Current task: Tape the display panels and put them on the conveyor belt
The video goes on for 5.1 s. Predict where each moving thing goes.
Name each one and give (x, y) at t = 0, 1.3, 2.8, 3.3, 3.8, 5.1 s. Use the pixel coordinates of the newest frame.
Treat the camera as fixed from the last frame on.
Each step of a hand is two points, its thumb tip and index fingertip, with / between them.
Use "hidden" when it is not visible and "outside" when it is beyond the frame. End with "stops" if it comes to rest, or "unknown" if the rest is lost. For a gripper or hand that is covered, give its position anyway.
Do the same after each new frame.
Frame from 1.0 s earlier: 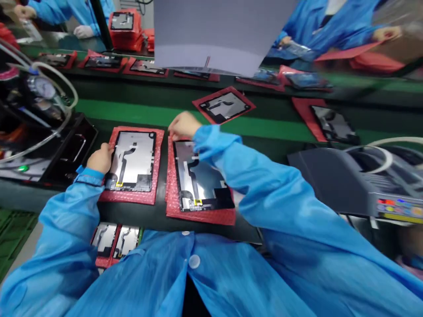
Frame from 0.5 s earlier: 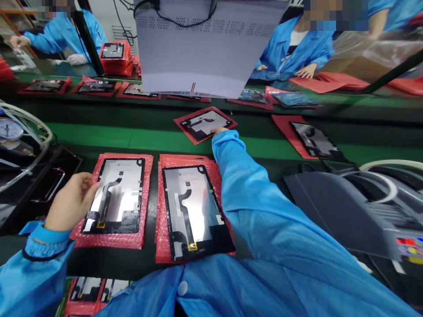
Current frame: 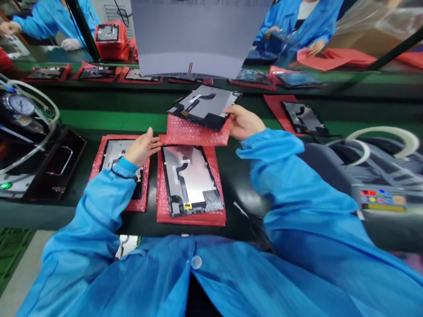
display panel on red bubble wrap: (202, 109) (191, 178) (191, 178) (191, 178) (191, 178) hidden
display panel on red bubble wrap: (301, 116) (301, 116) (301, 116) (280, 106) (258, 94) (193, 178)
left hand: (158, 128)/(159, 139) (174, 160)/(171, 157) (183, 178)/(187, 164) unknown
right hand: (219, 115)/(219, 113) (365, 213)/(365, 219) (218, 144)/(221, 147) unknown

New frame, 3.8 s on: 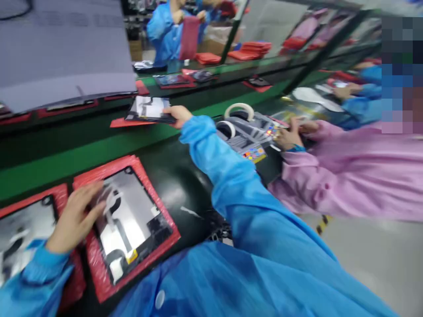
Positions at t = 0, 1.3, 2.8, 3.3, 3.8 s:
display panel on red bubble wrap: (148, 110) (127, 215) stops
left hand: (108, 199)/(112, 178) (82, 235)/(80, 217) (117, 219)/(125, 196) (116, 217)/(122, 195) (116, 213)/(125, 190)
right hand: (160, 110)/(162, 111) (213, 173)/(209, 181) (119, 190)/(123, 191) (123, 193)/(132, 192) (257, 166)/(262, 179)

